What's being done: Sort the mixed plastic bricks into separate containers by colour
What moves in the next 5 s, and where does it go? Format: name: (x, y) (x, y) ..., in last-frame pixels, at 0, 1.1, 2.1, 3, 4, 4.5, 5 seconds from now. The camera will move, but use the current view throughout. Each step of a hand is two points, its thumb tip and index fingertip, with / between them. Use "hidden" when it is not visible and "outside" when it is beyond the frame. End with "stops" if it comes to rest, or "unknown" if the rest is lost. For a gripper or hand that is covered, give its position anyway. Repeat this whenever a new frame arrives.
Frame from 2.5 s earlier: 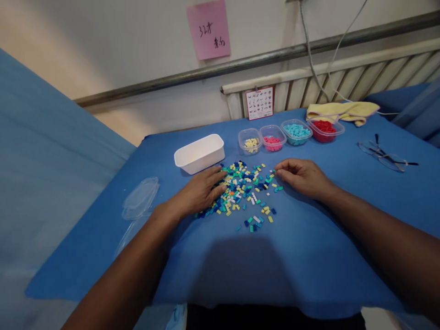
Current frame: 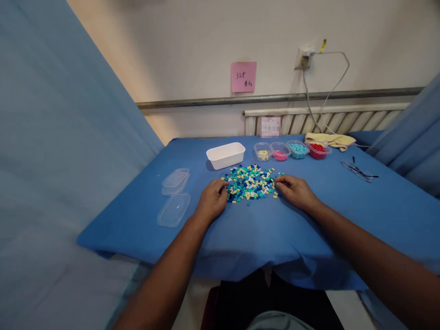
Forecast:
pile of mixed plastic bricks: (250, 183) (250, 183) (250, 173) (257, 173) stops
left hand: (225, 189)/(231, 185) (227, 194)/(233, 187) (260, 187)/(255, 190) (259, 184)/(258, 185) (259, 150)/(262, 153) (271, 163)/(267, 164) (271, 166)/(267, 167)
right hand: (276, 185)/(273, 183) (271, 188)/(268, 187) (270, 174)/(269, 174) (270, 167)/(270, 167) (269, 168)/(268, 171) (269, 166)/(266, 166) (269, 169)/(265, 165)

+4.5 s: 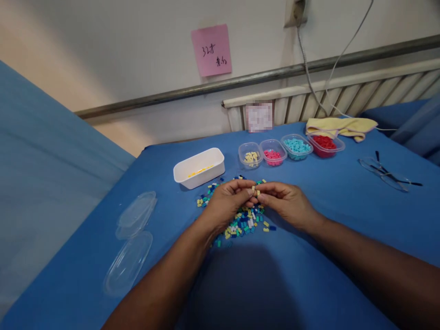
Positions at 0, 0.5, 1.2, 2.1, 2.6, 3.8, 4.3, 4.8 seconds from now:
pale yellow brick: (254, 189) (255, 191) (255, 193) (255, 193) (255, 192) (241, 162) hidden hidden
left hand: (260, 190)/(256, 186) (260, 193)/(256, 189) (260, 194)/(257, 190) (260, 195)/(256, 191) (259, 194)/(257, 188) (244, 165)/(243, 159) (225, 184)/(227, 179) (211, 251)/(218, 243)
right hand: (257, 195)/(254, 190) (257, 196)/(252, 189) (258, 198)/(251, 190) (260, 198)/(252, 189) (260, 196)/(255, 193) (265, 192)/(265, 207) (260, 198)/(258, 198) (265, 198)/(260, 190)

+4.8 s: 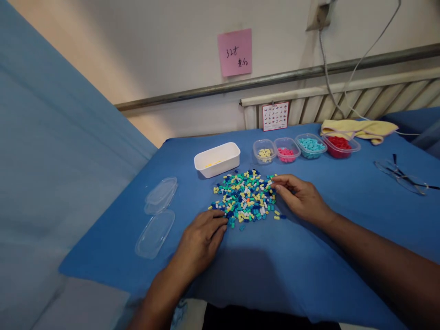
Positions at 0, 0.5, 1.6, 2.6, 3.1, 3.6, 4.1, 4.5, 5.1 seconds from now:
clear plastic lid: (155, 234) (155, 234) (155, 234) (175, 243) (224, 224) (292, 179) (290, 179) (294, 180) (290, 188)
left hand: (225, 227)/(231, 222) (225, 228)/(229, 220) (220, 226)/(225, 221) (175, 240)/(166, 227) (215, 225)/(213, 207) (262, 196)/(272, 189) (240, 184)/(243, 181) (232, 182)/(237, 180) (223, 195)/(227, 196)
right hand: (276, 187)/(271, 181) (274, 195)/(263, 184) (270, 216)/(257, 200) (292, 187)/(290, 183) (282, 199)/(275, 194) (302, 177)/(296, 168) (296, 177)/(288, 169) (303, 174)/(295, 168) (297, 186)/(294, 183)

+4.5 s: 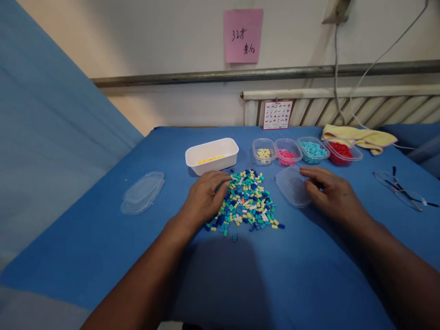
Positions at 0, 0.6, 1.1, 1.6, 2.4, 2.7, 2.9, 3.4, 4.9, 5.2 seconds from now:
clear plastic lid: (294, 186) (287, 194) (282, 194) (290, 188) stops
pile of mixed plastic bricks: (245, 201) (245, 201) (245, 201) (245, 201) (245, 201) (245, 201) (245, 201) (245, 201) (239, 191) (244, 192)
left hand: (228, 184)/(233, 181) (216, 197)/(221, 198) (213, 193)/(217, 197) (230, 198)/(231, 202) (226, 203)/(230, 205) (225, 204)/(231, 203) (223, 206)/(231, 204) (223, 205)/(228, 206) (266, 226)/(273, 208) (251, 212)/(255, 209)
right hand: (306, 181)/(296, 174) (298, 194)/(294, 189) (291, 207)/(284, 203) (303, 185)/(302, 186) (302, 186)/(301, 187) (302, 187)/(301, 188) (302, 187)/(301, 188) (302, 187)/(301, 188) (279, 208)/(271, 207) (285, 209)/(278, 207)

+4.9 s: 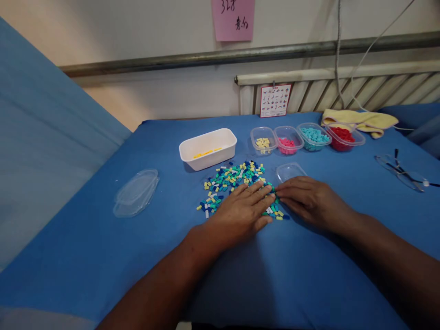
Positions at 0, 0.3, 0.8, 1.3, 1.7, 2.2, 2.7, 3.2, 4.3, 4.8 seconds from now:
pile of mixed plastic bricks: (239, 184) (245, 186) (242, 195) stops
dark blue brick: hidden hidden hidden hidden (267, 193) (274, 188) (282, 182) (291, 176) stops
left hand: (270, 219)/(275, 200) (254, 206)/(258, 202) (226, 172)/(230, 175) (227, 172)/(230, 177) (230, 175)/(233, 181) (233, 177)/(235, 183) (235, 179)/(237, 185) (234, 177)/(236, 182) (237, 182)/(239, 187) (237, 182)/(240, 188)
right hand: (282, 200)/(274, 199) (289, 200)/(281, 199) (283, 209)/(282, 212) (273, 196)/(263, 193) (275, 193)/(266, 189) (283, 183)/(276, 171) (299, 173)/(293, 165) (300, 173)/(294, 168) (275, 184)/(269, 183) (278, 187)/(269, 187)

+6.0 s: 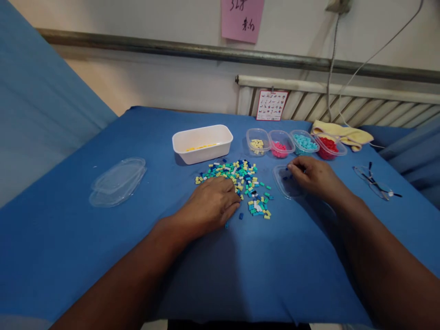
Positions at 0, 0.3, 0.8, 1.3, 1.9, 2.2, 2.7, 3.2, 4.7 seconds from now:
pile of mixed plastic bricks: (239, 184) (233, 192) (233, 192) (233, 192) (233, 192) (233, 192) (233, 192) (233, 192) (238, 187)
left hand: (239, 204)/(240, 207) (238, 206)/(240, 208) (232, 202)/(236, 204) (228, 189)/(232, 192) (216, 172)/(222, 172) (216, 173)/(221, 171) (220, 175)/(225, 174) (223, 176)/(227, 177) (233, 209)/(245, 207)
right hand: (290, 167)/(289, 171) (292, 164)/(288, 164) (258, 196)/(252, 195) (266, 191)/(261, 191) (259, 202)/(255, 203) (260, 199)/(255, 198) (257, 202)/(253, 203) (262, 205)/(255, 208) (282, 179)/(274, 177)

